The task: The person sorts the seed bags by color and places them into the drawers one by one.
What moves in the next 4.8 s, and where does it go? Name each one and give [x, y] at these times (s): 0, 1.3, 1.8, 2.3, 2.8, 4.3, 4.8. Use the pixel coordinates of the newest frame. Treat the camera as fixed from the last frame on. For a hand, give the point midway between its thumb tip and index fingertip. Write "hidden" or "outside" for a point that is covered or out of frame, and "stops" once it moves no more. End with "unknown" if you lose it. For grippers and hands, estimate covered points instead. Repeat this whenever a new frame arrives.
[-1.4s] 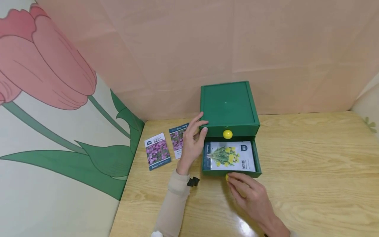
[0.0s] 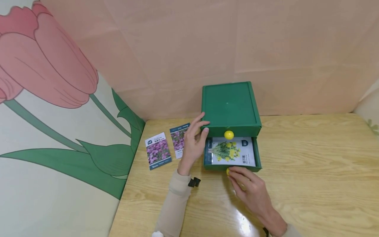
green drawer with yellow knob: [232, 155] [232, 152] [231, 151] [231, 149] [231, 147] [230, 142] [230, 141]
right hand: [235, 176] [235, 173] [235, 169] [235, 164] [235, 160] [234, 149] [234, 148]

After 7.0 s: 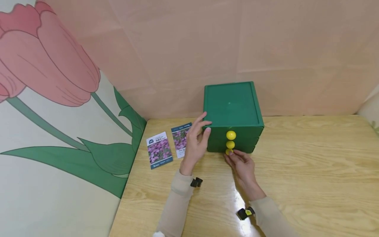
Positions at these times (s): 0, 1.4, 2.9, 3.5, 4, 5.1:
green drawer with yellow knob: [230, 149] [231, 152] [231, 155] [232, 156] [232, 157] [232, 162]
right hand: [238, 152] [239, 159] [238, 164] [239, 166] [239, 168] [241, 178]

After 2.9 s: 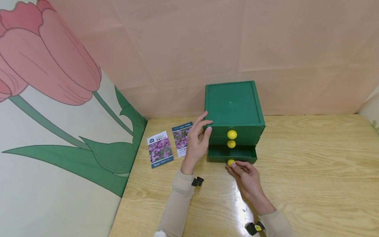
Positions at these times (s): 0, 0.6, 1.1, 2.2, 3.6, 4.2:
green drawer with yellow knob: [232, 154] [233, 155] [233, 156] [233, 161] [233, 165] [234, 167]
right hand: [239, 163] [240, 166] [240, 167] [242, 177] [243, 186] [242, 189]

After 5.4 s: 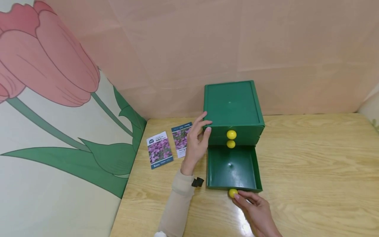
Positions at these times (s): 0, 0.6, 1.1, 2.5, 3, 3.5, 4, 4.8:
left hand: [218, 126] [218, 125] [206, 124] [182, 122] [178, 124] [179, 126] [181, 129] [182, 132]
right hand: [242, 193] [243, 199] [236, 187] [198, 147] [191, 137] [191, 134] [197, 139] [200, 142]

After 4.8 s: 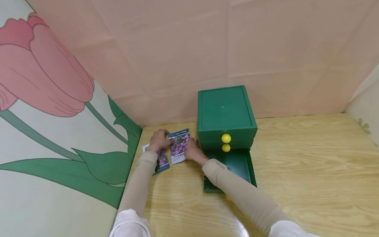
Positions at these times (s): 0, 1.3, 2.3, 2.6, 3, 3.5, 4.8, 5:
purple flower seed bag: [179, 146] [173, 146] [171, 145] [171, 147] [174, 153] [177, 159] [191, 166] [195, 166]
left hand: [178, 137] [172, 134] [164, 135] [163, 136] [165, 140] [168, 146] [178, 160] [181, 163]
right hand: [196, 147] [192, 143] [187, 147] [188, 149] [191, 152] [195, 157] [220, 171] [225, 170]

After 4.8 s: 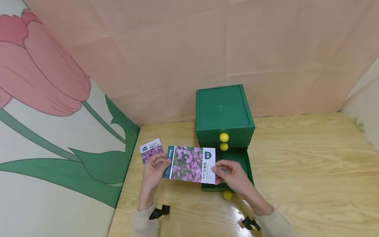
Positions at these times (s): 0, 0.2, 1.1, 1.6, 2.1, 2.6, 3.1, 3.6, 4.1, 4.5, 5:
purple flower seed bag: [189, 165] [193, 165] [210, 167] [217, 168] [223, 168] [226, 167] [227, 167] [227, 166] [226, 165] [226, 165] [226, 169]
left hand: [176, 160] [179, 162] [192, 165] [200, 167] [206, 166] [209, 167] stops
right hand: [218, 170] [223, 169] [239, 169] [248, 170] [252, 169] [255, 168] stops

